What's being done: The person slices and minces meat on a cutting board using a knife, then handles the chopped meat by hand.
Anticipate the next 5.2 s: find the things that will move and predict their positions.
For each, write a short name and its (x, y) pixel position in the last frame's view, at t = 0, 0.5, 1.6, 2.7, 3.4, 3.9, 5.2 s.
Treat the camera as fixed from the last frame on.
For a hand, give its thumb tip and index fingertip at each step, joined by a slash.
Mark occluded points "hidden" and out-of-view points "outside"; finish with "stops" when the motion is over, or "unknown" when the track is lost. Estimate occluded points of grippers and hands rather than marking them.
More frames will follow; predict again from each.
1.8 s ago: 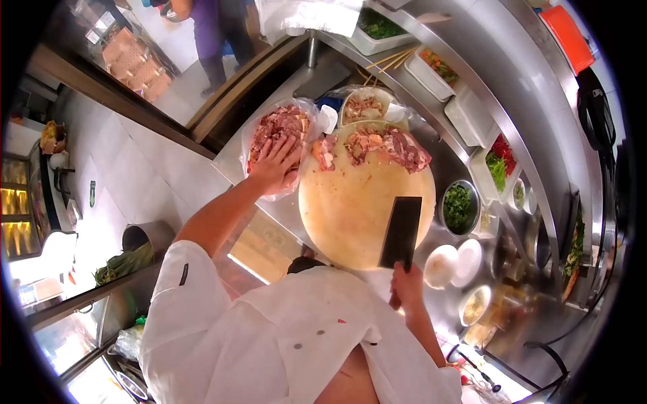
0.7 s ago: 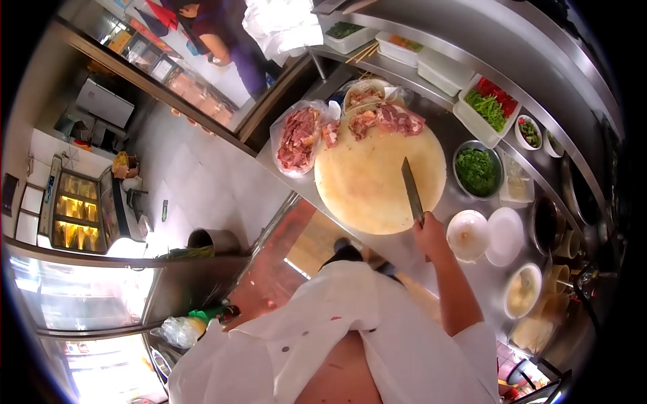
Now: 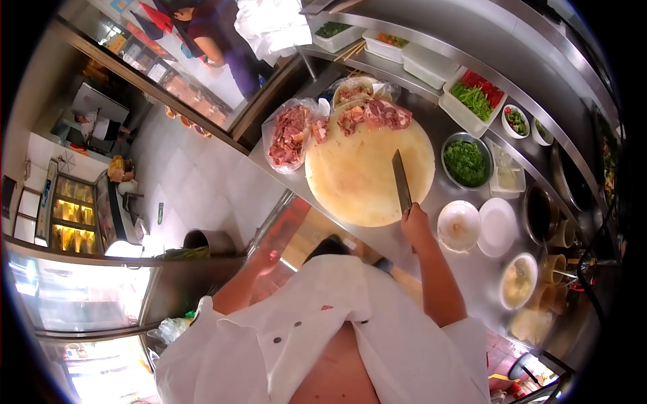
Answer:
steel cleaver: (401, 184) (399, 182) (397, 181) (361, 180) (355, 161) (356, 168) (352, 162)
small chunk of meat: (319, 130) (319, 130) (343, 169) (352, 167) (353, 170) stops
left hand: (278, 258)/(275, 254) (300, 188)/(305, 187) (336, 184)/(336, 171) (351, 177)/(354, 174) stops
right hand: (406, 211)/(410, 211) (402, 212)/(406, 214) (396, 211)/(401, 215) (376, 215)/(379, 214) (373, 195)/(376, 192) (371, 202)/(374, 201) (367, 189)/(373, 194)

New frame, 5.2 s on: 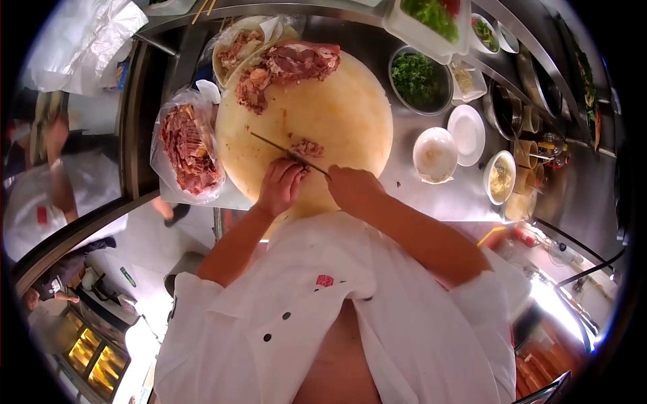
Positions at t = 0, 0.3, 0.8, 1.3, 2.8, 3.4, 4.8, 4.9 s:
steel cleaver: (292, 155) (313, 173) (286, 152) (291, 159) (307, 171) (292, 164) (283, 161) (269, 154)
right hand: (332, 182)/(340, 182) (359, 211)/(362, 205) (328, 178)/(334, 177) (333, 190)/(336, 187) (354, 203)/(356, 199) (343, 191)/(344, 186) (326, 187)/(332, 183) (313, 176)/(319, 172)

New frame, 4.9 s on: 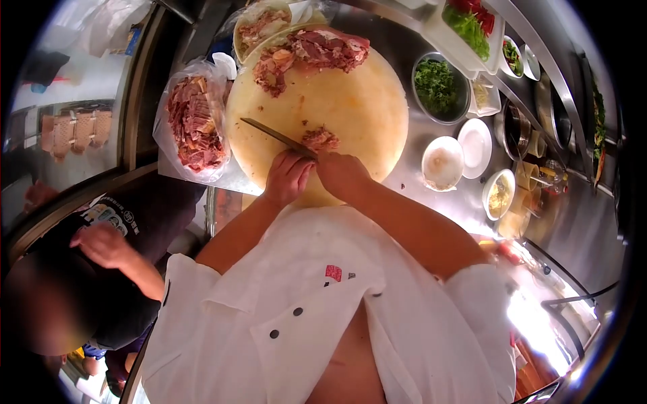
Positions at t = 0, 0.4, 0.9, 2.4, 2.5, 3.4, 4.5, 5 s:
steel cleaver: (282, 139) (307, 162) (287, 144) (320, 170) (322, 169) (314, 168) (315, 168) (292, 151)
right hand: (324, 168)/(330, 164) (350, 194)/(361, 194) (329, 175)/(336, 171) (370, 207)/(373, 202) (372, 206)/(374, 201) (369, 203)/(369, 196) (367, 202)/(368, 197) (340, 185)/(339, 177)

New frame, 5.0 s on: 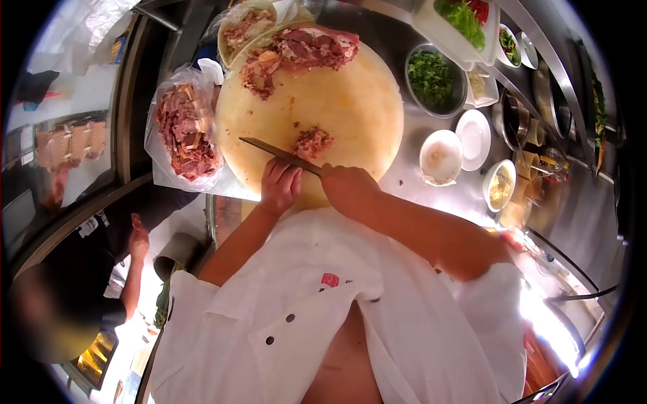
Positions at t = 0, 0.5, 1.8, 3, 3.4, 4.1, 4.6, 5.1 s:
steel cleaver: (284, 156) (301, 170) (312, 173) (286, 160) (290, 165) (277, 158) (304, 175) (275, 159)
right hand: (336, 188)/(335, 179) (356, 203)/(358, 196) (365, 206)/(365, 200) (336, 189)/(336, 183) (334, 188)/(343, 185) (329, 184)/(329, 178) (361, 208)/(360, 200) (328, 186)/(327, 180)

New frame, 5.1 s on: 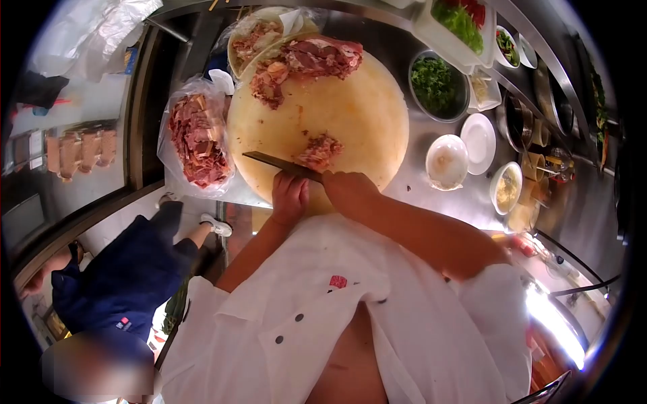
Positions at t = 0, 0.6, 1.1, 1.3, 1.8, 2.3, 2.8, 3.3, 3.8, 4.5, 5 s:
steel cleaver: (285, 166) (337, 153) (324, 177) (325, 183) (318, 177) (301, 172) (312, 154) (316, 184) (308, 182) (282, 157) (330, 177)
pile of chopped meat: (320, 153) (338, 139) (343, 141) stops
left hand: (305, 181)/(305, 177) (294, 178)/(294, 167) (295, 178)/(302, 172) (295, 178)/(303, 171) (294, 178)/(300, 171) (296, 179)/(299, 171) (295, 180)/(299, 171) (296, 181)/(300, 173) (296, 179)/(302, 171) (297, 179)/(302, 175) (297, 181)/(304, 177)
right hand: (336, 191)/(335, 186) (367, 181)/(375, 185) (356, 208)/(366, 211) (357, 213)/(366, 217) (356, 211)/(361, 209) (342, 207)/(343, 201) (352, 189)/(354, 184) (355, 216)/(361, 216) (355, 216)/(354, 210) (331, 182)/(329, 178) (367, 211)/(372, 211)

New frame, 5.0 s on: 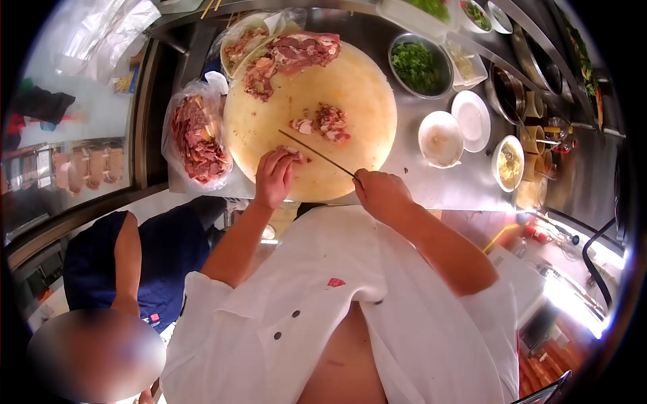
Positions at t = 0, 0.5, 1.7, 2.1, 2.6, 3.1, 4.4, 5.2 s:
steel cleaver: (319, 155) (310, 153) (343, 150) (347, 158) (368, 163) (382, 160) (382, 178) (333, 185)
left hand: (290, 162)/(295, 157) (290, 162)/(292, 157) (290, 174)/(293, 167) (291, 154)/(290, 143) (306, 138)/(307, 126) (313, 140)/(317, 125) (309, 131)/(308, 124) (287, 165)/(291, 153)
right hand: (360, 185)/(365, 185) (358, 175)/(358, 176) (372, 186)/(379, 193) (375, 191)/(383, 197) (390, 200)/(397, 208) (398, 199)/(403, 207) (389, 217)/(395, 224) (359, 216)/(368, 220)

